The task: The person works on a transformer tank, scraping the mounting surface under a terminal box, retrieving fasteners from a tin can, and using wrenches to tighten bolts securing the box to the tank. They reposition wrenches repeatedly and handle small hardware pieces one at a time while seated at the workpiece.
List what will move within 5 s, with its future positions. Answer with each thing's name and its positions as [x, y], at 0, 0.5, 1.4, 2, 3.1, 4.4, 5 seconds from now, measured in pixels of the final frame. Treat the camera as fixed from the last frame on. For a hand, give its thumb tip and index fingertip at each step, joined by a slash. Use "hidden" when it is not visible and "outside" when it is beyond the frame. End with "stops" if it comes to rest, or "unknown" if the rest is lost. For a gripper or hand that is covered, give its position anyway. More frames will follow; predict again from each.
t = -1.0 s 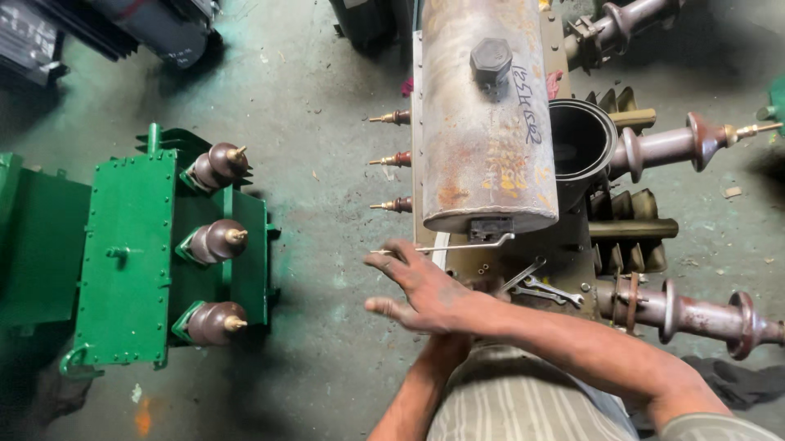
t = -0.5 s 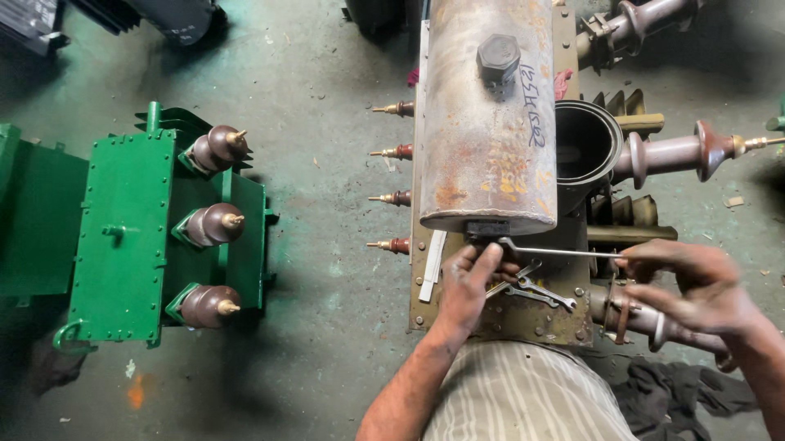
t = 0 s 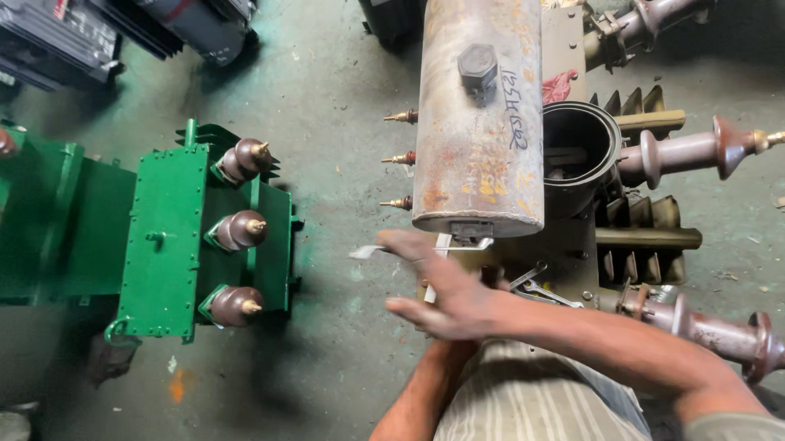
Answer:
long offset ring wrench: [423, 249] [535, 258] [527, 269] [580, 285] [579, 291] [523, 293] [453, 252]
left hand: [475, 286]/[487, 274] [462, 280]/[472, 273] [455, 249]/[470, 249] [456, 253]/[483, 256] [454, 256]/[477, 254] [450, 278]/[442, 268] [460, 254]/[451, 245]
right hand: [408, 302]/[401, 248] [539, 281]/[549, 276] [546, 290]/[537, 262] [592, 296]/[592, 282] [587, 300]/[587, 289] [534, 301]/[531, 290] [516, 281]/[503, 266]

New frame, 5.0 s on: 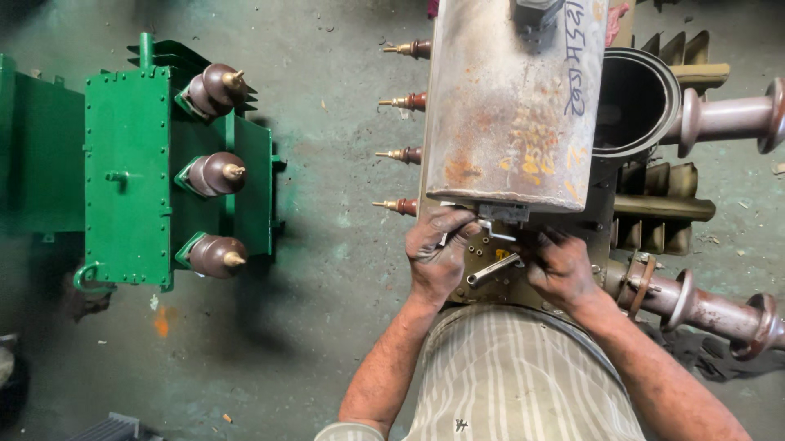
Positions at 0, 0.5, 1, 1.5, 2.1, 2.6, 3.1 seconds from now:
long offset ring wrench: [472, 225] [487, 232] [419, 222] [569, 234] [488, 226] [512, 231] [535, 236]
left hand: [480, 228]/[470, 216] [485, 227]/[472, 220] [450, 245]/[421, 226] [480, 239]/[485, 239] [365, 253]/[374, 250] [444, 221]/[453, 228] [411, 245]/[414, 239]
right hand: [532, 254]/[520, 238] [553, 261]/[553, 257] [366, 289]/[359, 225] [611, 294]/[617, 281] [466, 275]/[445, 262] [535, 375]/[540, 270] [527, 272]/[532, 261]

